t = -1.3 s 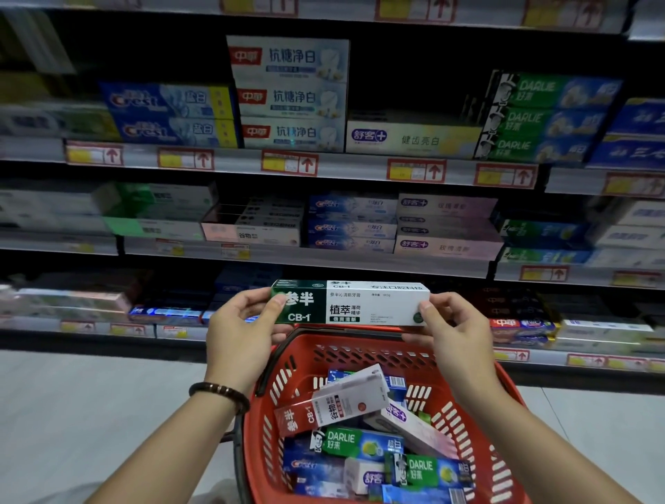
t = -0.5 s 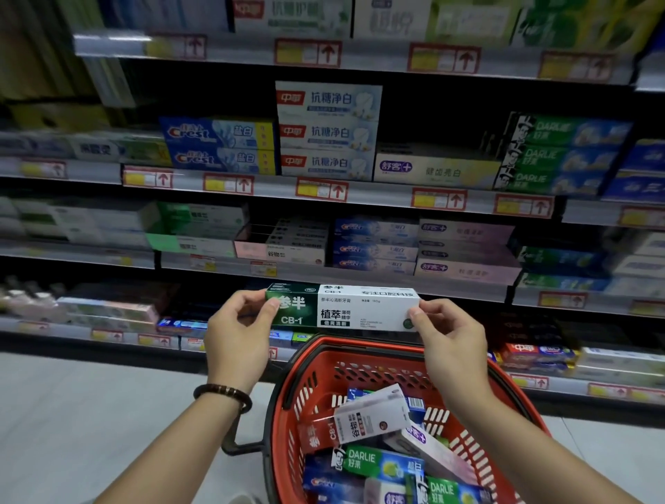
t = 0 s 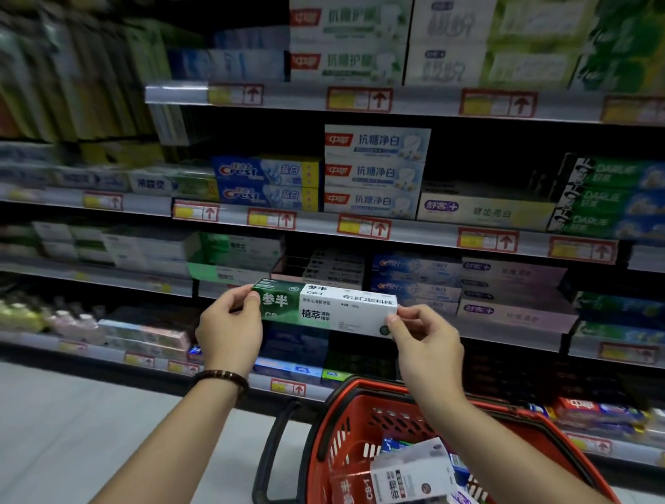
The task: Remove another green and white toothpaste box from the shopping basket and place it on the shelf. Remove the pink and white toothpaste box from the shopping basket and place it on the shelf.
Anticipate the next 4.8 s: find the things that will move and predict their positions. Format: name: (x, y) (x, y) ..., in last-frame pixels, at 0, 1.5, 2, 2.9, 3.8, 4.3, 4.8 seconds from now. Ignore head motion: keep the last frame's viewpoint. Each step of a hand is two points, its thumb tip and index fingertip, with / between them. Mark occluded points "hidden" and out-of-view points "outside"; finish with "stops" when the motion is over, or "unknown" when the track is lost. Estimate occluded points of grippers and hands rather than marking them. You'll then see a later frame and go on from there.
green and white toothpaste box: (324, 309) (241, 252) (237, 252) stops
left hand: (250, 293)/(254, 286) (219, 255)/(203, 247) (233, 266)/(212, 254) (237, 270)/(220, 256) (247, 281)/(237, 271) (278, 287)/(271, 279) (356, 338)/(348, 326)
right hand: (392, 316)/(392, 322) (274, 263)/(287, 269) (264, 262)/(279, 267) (261, 261)/(271, 266) (295, 279)/(294, 270) (327, 304)/(329, 295) (405, 348)/(406, 339)

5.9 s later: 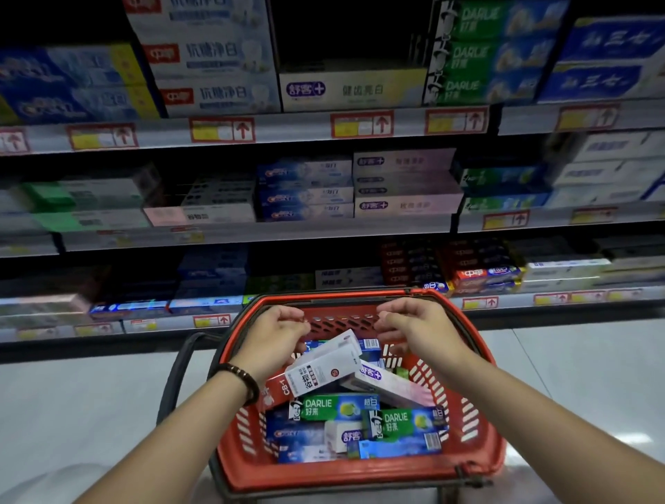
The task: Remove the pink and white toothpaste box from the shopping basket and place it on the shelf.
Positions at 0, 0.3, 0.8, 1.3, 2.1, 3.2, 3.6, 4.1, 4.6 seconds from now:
pink and white toothpaste box: (310, 374) (310, 374) (310, 373) (306, 373) (308, 371) (335, 332) (342, 315) (345, 299) (344, 303)
left hand: (306, 323)/(305, 314) (310, 342)/(307, 334) (294, 325)/(293, 316) (285, 316)/(285, 305) (279, 312)/(278, 303) (289, 334)/(290, 310) (274, 327)/(284, 296) (276, 306)/(278, 281) (275, 321)/(270, 281)
right hand: (385, 316)/(380, 314) (375, 321)/(369, 322) (351, 369)/(347, 337) (354, 379)/(340, 337) (365, 368)/(342, 335) (402, 353)/(393, 306) (408, 338)/(400, 292) (410, 325)/(407, 274) (404, 308)/(411, 277)

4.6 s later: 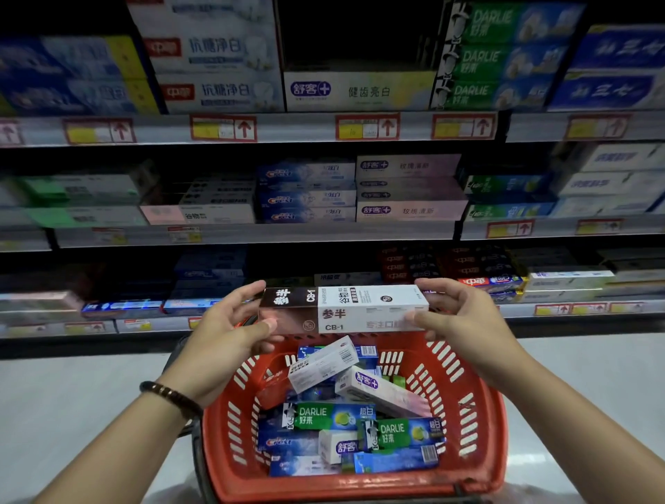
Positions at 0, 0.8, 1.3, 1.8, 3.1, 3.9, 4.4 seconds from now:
pink and white toothpaste box: (344, 310) (339, 299) (329, 302) (321, 304) (233, 265) (184, 197) (183, 182)
left hand: (272, 328)/(268, 285) (264, 298)/(268, 311) (258, 299)/(258, 300) (249, 299)/(251, 304) (171, 268)/(147, 250) (129, 206)/(120, 193) (138, 190)/(119, 177)
right hand: (406, 318)/(414, 285) (409, 292)/(411, 293) (404, 286)/(400, 290) (392, 288)/(388, 295) (314, 252)/(316, 268) (243, 193)/(246, 203) (221, 181)/(244, 168)

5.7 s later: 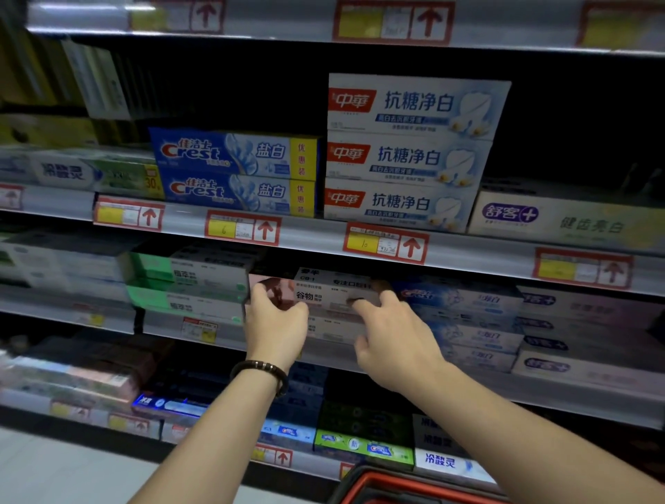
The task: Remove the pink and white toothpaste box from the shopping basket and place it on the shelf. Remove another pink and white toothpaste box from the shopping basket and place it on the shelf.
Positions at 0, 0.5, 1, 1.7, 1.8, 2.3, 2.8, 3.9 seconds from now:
pink and white toothpaste box: (315, 293) (318, 288) (320, 283) stops
left hand: (303, 306)/(287, 287) (286, 299)/(283, 262) (286, 297)/(292, 297) (289, 293)/(291, 280) (284, 290)/(287, 285) (304, 312)/(305, 299) (343, 349)/(349, 336) outside
right hand: (360, 333)/(353, 296) (361, 320)/(366, 314) (356, 315)/(371, 315) (360, 313)/(372, 312) (363, 309)/(376, 315) (390, 349)/(384, 316) (460, 402)/(453, 365) outside

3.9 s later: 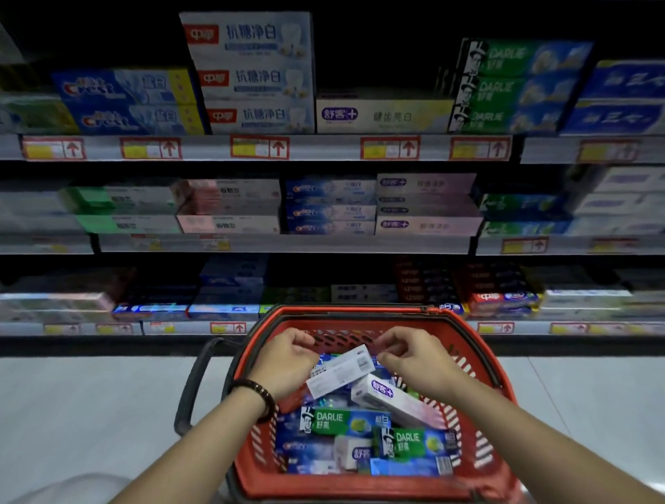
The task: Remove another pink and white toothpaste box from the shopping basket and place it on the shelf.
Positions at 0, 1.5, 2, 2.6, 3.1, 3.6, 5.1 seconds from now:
pink and white toothpaste box: (327, 377) (329, 382) (329, 374) (349, 360) (358, 341) (351, 330) (317, 300)
left hand: (313, 354)/(314, 343) (319, 346)/(317, 338) (313, 333)/(314, 328) (304, 333)/(302, 328) (299, 335)/(291, 343) (298, 334)/(291, 333) (251, 297)/(249, 294)
right hand: (381, 356)/(378, 349) (358, 347)/(368, 366) (363, 347)/(371, 353) (389, 337)/(396, 340) (410, 322)/(411, 324) (410, 318)/(408, 317) (380, 299)/(383, 289)

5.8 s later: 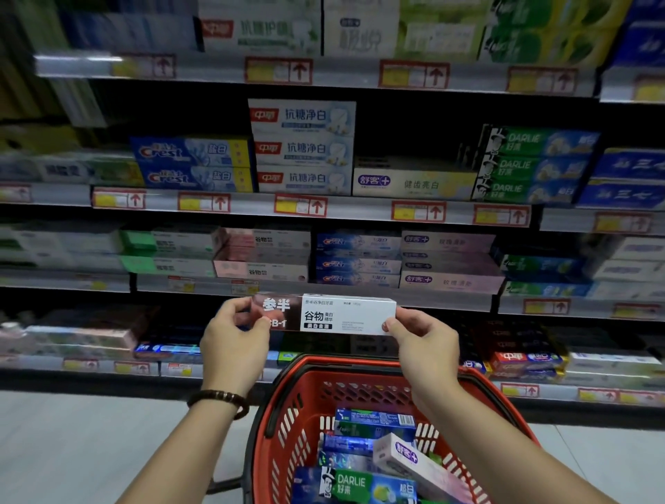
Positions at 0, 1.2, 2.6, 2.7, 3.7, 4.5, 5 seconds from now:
pink and white toothpaste box: (324, 314) (261, 246) (258, 244) stops
left hand: (265, 316)/(261, 301) (219, 250)/(216, 240) (233, 256)/(211, 249) (237, 255)/(215, 247) (239, 255)/(228, 253) (271, 273)/(272, 263) (311, 317)/(313, 308)
right hand: (391, 318)/(391, 311) (310, 255)/(311, 244) (298, 260)/(295, 256) (294, 259)/(292, 255) (295, 258)/(306, 244) (323, 279)/(325, 265) (360, 319)/(361, 310)

